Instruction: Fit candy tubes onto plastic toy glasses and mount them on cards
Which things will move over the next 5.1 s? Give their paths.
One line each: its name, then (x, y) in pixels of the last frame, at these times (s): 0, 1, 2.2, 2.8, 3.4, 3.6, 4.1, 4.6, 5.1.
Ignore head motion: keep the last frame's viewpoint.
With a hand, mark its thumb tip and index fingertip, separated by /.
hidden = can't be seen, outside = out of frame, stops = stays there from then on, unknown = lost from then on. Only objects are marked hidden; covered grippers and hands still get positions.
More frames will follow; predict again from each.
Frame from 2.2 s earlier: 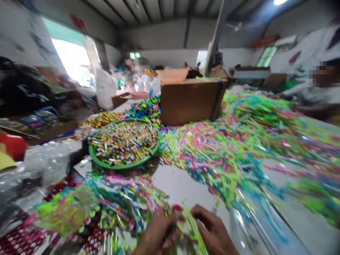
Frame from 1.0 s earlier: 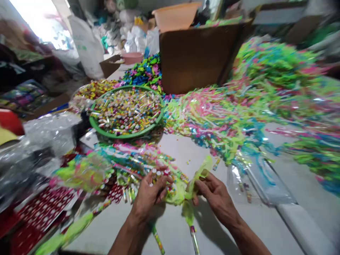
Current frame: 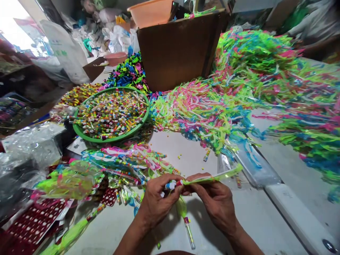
yellow-green toy glasses: (212, 178) (182, 169) hidden hidden hidden hidden hidden hidden hidden
yellow-green toy glasses: hidden hidden (211, 149) (202, 173) (228, 193) (230, 201) (229, 201) (228, 209) hidden
candy tube with magenta cap: (175, 184) (167, 184) hidden hidden hidden hidden hidden hidden hidden
candy tube with blue cap: (168, 186) (159, 188) (174, 173) (171, 183) (177, 190) (173, 193) (172, 194) (174, 193) hidden
left hand: (182, 184)/(186, 181) (169, 181)/(166, 181) (186, 167)/(182, 165) (186, 185)/(183, 183) (190, 192)/(188, 192) (189, 195)/(187, 195) (187, 200)/(186, 192) (186, 194)/(186, 195) (144, 164)/(153, 154)
right hand: (193, 184)/(188, 181) (179, 189)/(176, 182) (204, 151)/(203, 156) (193, 178)/(189, 179) (199, 193)/(195, 191) (195, 198)/(192, 195) (194, 199)/(192, 198) (191, 196)/(186, 192) (208, 166)/(202, 163)

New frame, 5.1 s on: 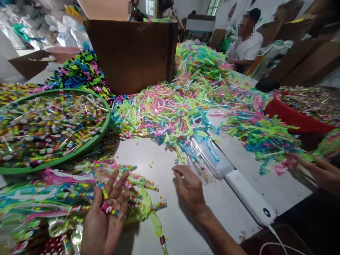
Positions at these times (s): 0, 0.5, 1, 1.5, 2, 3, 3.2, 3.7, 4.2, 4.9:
yellow-green toy glasses: hidden hidden (176, 175) (186, 185) (187, 189) (190, 200) (195, 204) (195, 204) (194, 201) (58, 179)
candy tube with blue cap: (103, 191) (140, 201) (143, 196) (149, 200) (148, 202) (147, 210) (147, 209) (149, 208) (150, 207) (95, 188)
candy tube with magenta cap: (110, 210) (137, 215) hidden hidden hidden hidden hidden hidden hidden (100, 210)
candy tube with blue cap: (177, 159) (167, 165) (157, 171) stops
left hand: (103, 188)/(114, 172) (141, 182)/(150, 180) (148, 194)/(151, 185) (149, 200)/(154, 191) (151, 205)/(159, 195) (158, 209)/(157, 204) (160, 207)/(159, 201) (161, 207)/(162, 196) (158, 208)/(164, 198) (94, 183)/(113, 172)

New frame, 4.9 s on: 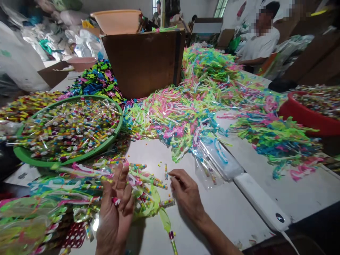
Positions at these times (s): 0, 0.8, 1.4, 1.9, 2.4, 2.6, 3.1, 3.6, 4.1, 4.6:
green toy glasses: hidden (174, 151) (177, 180) (185, 178) (183, 179) (183, 180) (183, 178) (195, 190) (198, 193) (195, 191)
candy tube with magenta cap: (117, 201) (154, 181) (155, 193) (160, 195) (159, 198) (159, 199) (159, 202) (158, 206) (163, 206) (162, 206)
left hand: (112, 178)/(128, 169) (153, 180)/(157, 177) (155, 193)/(158, 186) (158, 188)/(161, 188) (163, 191)/(164, 193) (163, 191)/(165, 194) (163, 194)/(166, 197) (171, 206)/(167, 202) (173, 206)/(173, 203) (170, 202)/(171, 199)
right hand: (172, 178)/(167, 176) (173, 165)/(168, 164) (165, 192)/(163, 190) (173, 187)/(171, 188) (173, 189)/(170, 186) (174, 190)/(170, 187) (172, 190)/(170, 190) (176, 201)/(171, 202) (179, 200)/(176, 200) (180, 200)/(177, 201)

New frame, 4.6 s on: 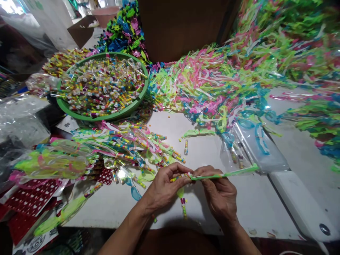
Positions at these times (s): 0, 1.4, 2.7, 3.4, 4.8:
green toy glasses: (199, 132) (199, 132) (185, 136) (194, 147) (213, 152)
candy tube with blue cap: (186, 147) (187, 146) hidden (182, 157) (182, 162)
left hand: (192, 177)/(193, 174) (166, 139)/(167, 138) (185, 138)/(180, 140) (195, 153)/(201, 146) (195, 162)/(192, 162)
right hand: (203, 178)/(200, 177) (192, 147)/(185, 147) (199, 140)/(193, 138) (198, 146)/(192, 143) (201, 157)/(198, 157)

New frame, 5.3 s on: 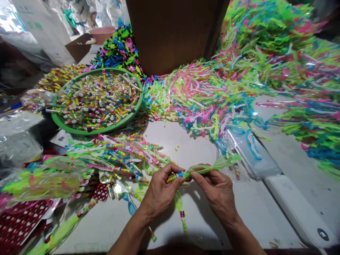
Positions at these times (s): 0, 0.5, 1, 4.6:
green toy glasses: (212, 166) (194, 160) hidden hidden
left hand: (187, 177)/(186, 175) (178, 172)/(174, 177) (122, 147)/(125, 138) (150, 142)/(153, 139)
right hand: (191, 173)/(191, 174) (185, 175)/(186, 167) (203, 134)/(199, 126) (145, 124)/(147, 124)

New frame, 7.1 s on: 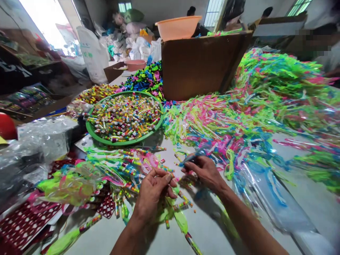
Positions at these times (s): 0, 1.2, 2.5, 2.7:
blue toy glasses: (192, 157) (217, 192) (223, 201) (223, 201)
candy tube with magenta cap: (166, 177) (180, 197) (183, 200) (182, 200)
left hand: (173, 174)/(168, 176) (189, 200)/(190, 191) (190, 201)/(193, 195) (188, 204)/(192, 197)
right hand: (184, 162)/(183, 165) (199, 197)/(195, 197) (203, 200)/(199, 201) (202, 201)/(199, 203)

